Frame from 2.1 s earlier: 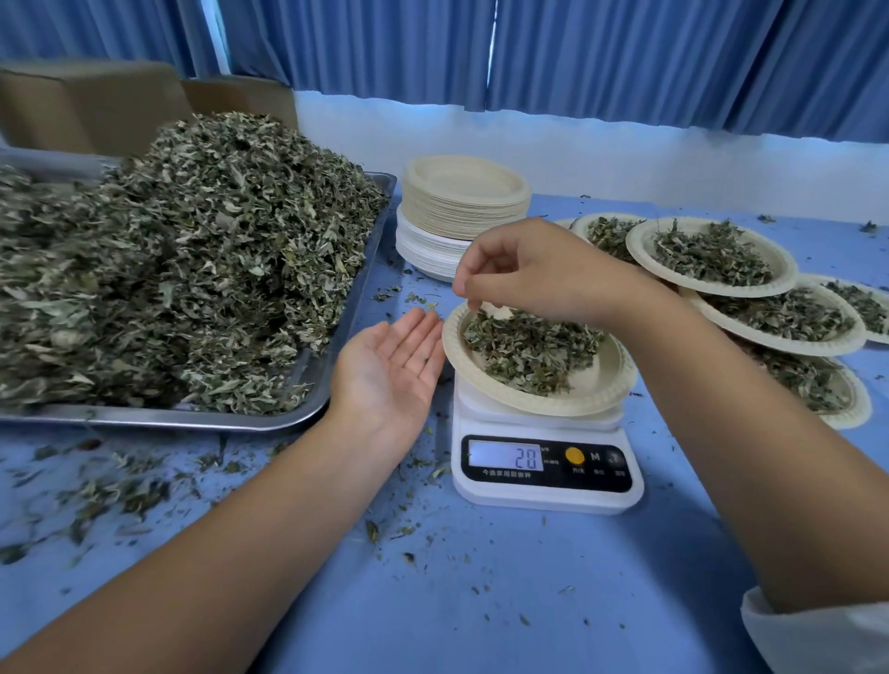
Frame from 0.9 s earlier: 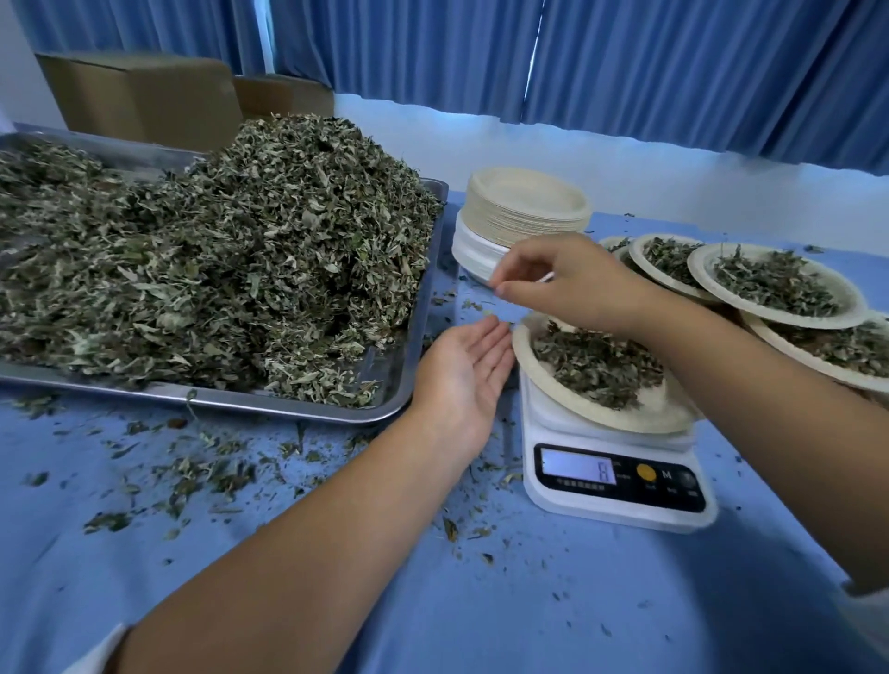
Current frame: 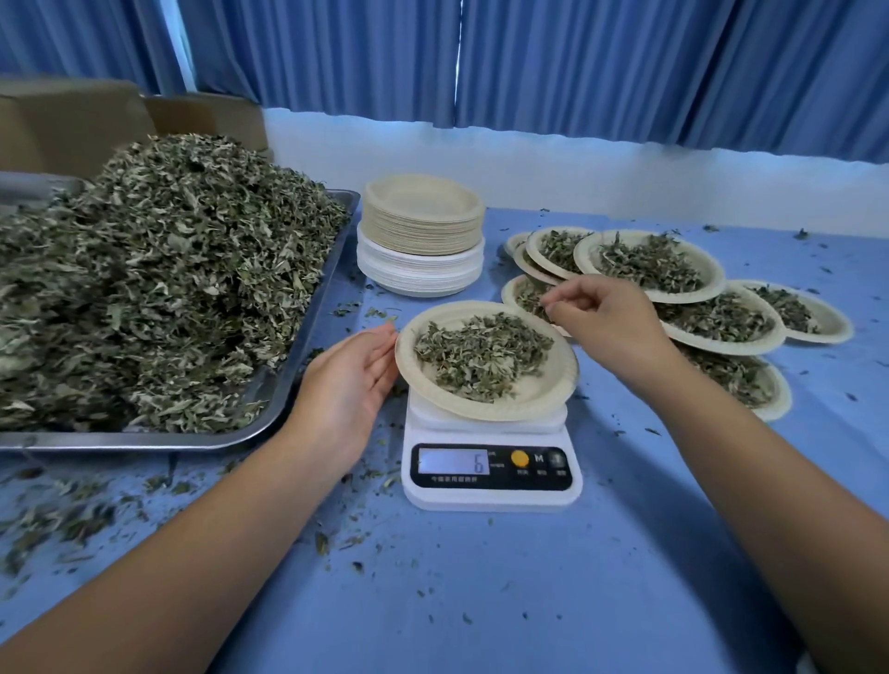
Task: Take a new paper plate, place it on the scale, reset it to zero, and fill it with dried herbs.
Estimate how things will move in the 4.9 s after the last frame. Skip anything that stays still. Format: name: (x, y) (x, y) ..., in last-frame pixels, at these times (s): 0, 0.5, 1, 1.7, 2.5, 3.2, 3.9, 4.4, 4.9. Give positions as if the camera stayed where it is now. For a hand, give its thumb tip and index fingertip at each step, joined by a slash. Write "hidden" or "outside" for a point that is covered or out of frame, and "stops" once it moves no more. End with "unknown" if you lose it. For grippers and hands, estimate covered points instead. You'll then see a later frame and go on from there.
pinch of dried herbs: hidden hidden hidden (212, 326) (439, 288) (513, 357) hidden hidden hidden
left hand: (388, 331)/(395, 323) (363, 332)/(390, 327) (349, 366)/(374, 355) (340, 330)/(377, 328) (335, 329)/(386, 334) (334, 329)/(387, 335) (334, 327)/(387, 333) (336, 326)/(388, 334) (342, 326)/(389, 336)
right hand: (550, 304)/(541, 304) (448, 294)/(436, 294) (183, 403)/(152, 366) (221, 330)/(236, 330) (441, 295)/(453, 296) (504, 347)/(518, 350) (489, 364)/(495, 387) (479, 347)/(490, 372) (467, 326)/(493, 348)

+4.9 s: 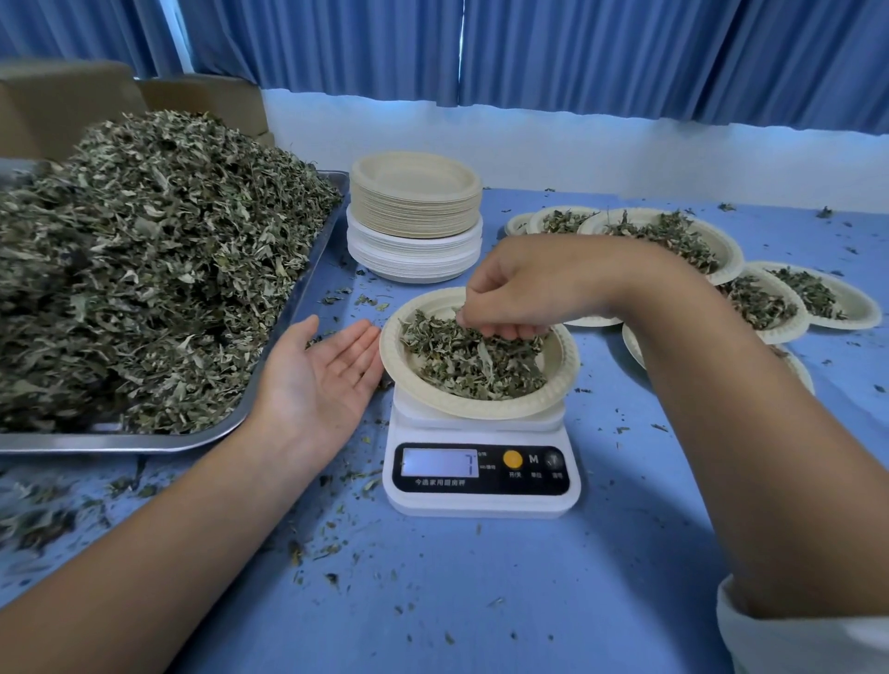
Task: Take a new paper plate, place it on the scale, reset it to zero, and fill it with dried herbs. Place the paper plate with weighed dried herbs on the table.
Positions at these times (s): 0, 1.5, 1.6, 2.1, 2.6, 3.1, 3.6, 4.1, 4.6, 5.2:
paper plate with dried herbs: (479, 353) (540, 277) (565, 263) (649, 203) (644, 223) stops
left hand: (323, 315)/(375, 325) (446, 261)/(447, 254) (477, 247)/(476, 241) (572, 196)/(574, 187) (567, 215)/(561, 220) (564, 209)/(555, 223) (559, 190)/(563, 210) (406, 186)/(413, 174) (395, 184)/(397, 202) (414, 169)/(420, 181)
right hand: (455, 314)/(483, 339) (610, 249)/(593, 246) (630, 239)/(620, 233) (736, 224)/(721, 229) (724, 239)/(740, 233) (721, 203)/(719, 192) (624, 197)/(604, 194) (451, 199)/(446, 191) (443, 191)/(439, 211) (460, 185)/(450, 186)

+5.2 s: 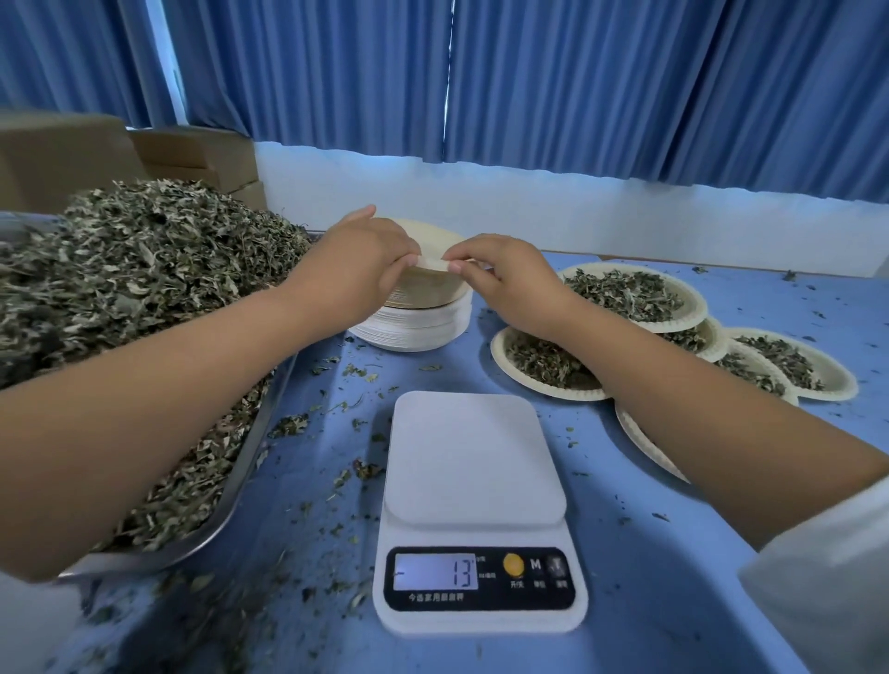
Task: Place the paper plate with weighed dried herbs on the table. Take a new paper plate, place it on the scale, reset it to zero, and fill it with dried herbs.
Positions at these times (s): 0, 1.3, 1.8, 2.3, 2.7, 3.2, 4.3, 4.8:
beige paper plate: (421, 245) (469, 436) (466, 442) stops
handful of dried herbs: hidden hidden hidden hidden hidden hidden (221, 369) (154, 383)
left hand: (407, 248)/(413, 258) (436, 499)/(450, 485) (410, 458)/(436, 438) (340, 431)/(358, 384) (338, 441)/(377, 401) (333, 437)/(360, 397) (323, 415)/(349, 433) (333, 403)/(354, 398)
right hand: (454, 263)/(442, 263) (539, 430)/(536, 407) (545, 419)/(543, 395) (590, 413)/(566, 403) (582, 411)/(561, 402) (582, 401)/(561, 398) (228, 397)/(205, 342) (137, 416)/(123, 386)

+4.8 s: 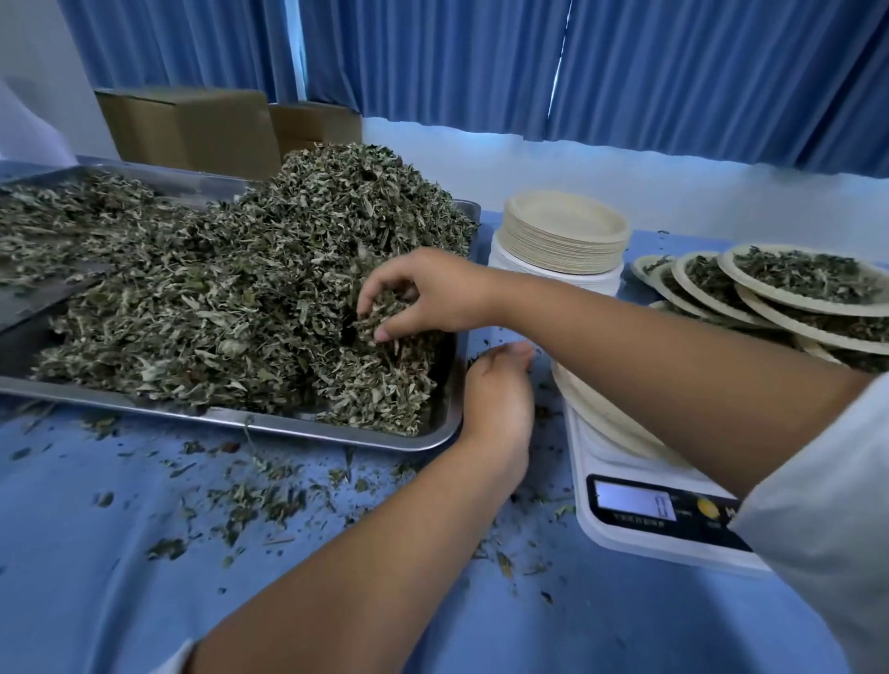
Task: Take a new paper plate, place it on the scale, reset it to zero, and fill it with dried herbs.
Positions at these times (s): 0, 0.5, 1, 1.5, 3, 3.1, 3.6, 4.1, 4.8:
handful of dried herbs: (388, 310) (394, 270) (543, 285) (623, 343) (616, 400) stops
left hand: (519, 348)/(541, 344) (501, 339)/(535, 335) (504, 344)/(551, 342) (506, 353)/(550, 357) (505, 350)/(550, 354) (505, 349)/(550, 355) (505, 351)/(551, 357) (519, 355)/(549, 339) (514, 358)/(543, 335)
right hand: (371, 336)/(357, 311) (374, 280)/(362, 256) (550, 283)/(540, 256) (637, 342)/(621, 312) (637, 382)/(633, 366) (631, 370)/(631, 358) (623, 333)/(619, 339) (442, 356)/(423, 346) (408, 366)/(388, 350)

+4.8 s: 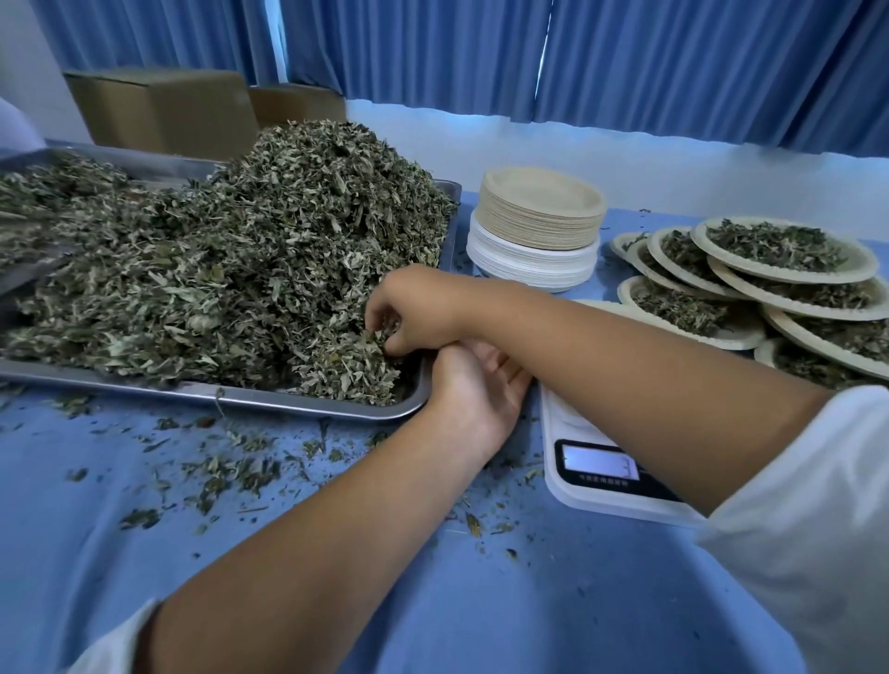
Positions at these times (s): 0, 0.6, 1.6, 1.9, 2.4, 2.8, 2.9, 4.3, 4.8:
clump of dried herbs: (381, 338) (404, 254) (606, 329) (609, 339) hidden hidden hidden hidden hidden
small bunch of dried herbs: hidden hidden hidden hidden hidden hidden hidden (363, 363) (352, 337)
left hand: (488, 331)/(515, 307) (475, 323)/(521, 325) stops
right hand: (384, 342)/(364, 326) (418, 261)/(427, 257) (596, 330)/(590, 310) (615, 310)/(612, 292) (590, 338)/(579, 328) (602, 297)/(597, 298) (602, 297)/(595, 299) (365, 391)/(337, 360) (362, 337)/(354, 321)

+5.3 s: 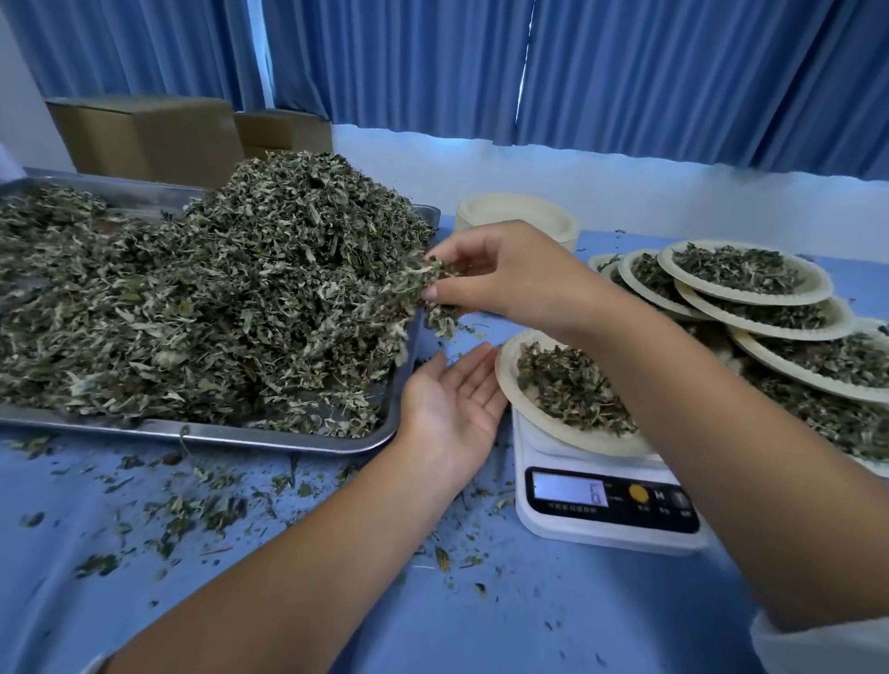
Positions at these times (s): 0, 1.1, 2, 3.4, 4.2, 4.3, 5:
small bunch of dried herbs: (422, 289) (593, 355) hidden hidden hidden hidden hidden
pinch of dried herbs: hidden hidden hidden (612, 301) (612, 313) (607, 324) (581, 360)
left hand: (453, 349)/(499, 348) (452, 354)/(498, 354) (455, 356)/(501, 360) (446, 354)/(484, 359) (435, 343)/(469, 358) stops
right hand: (424, 297)/(419, 285) (600, 361)/(587, 335) (608, 327)/(598, 315) (611, 295)/(608, 289) (609, 303)/(606, 299) (604, 315)/(603, 310) (568, 379)/(560, 351)

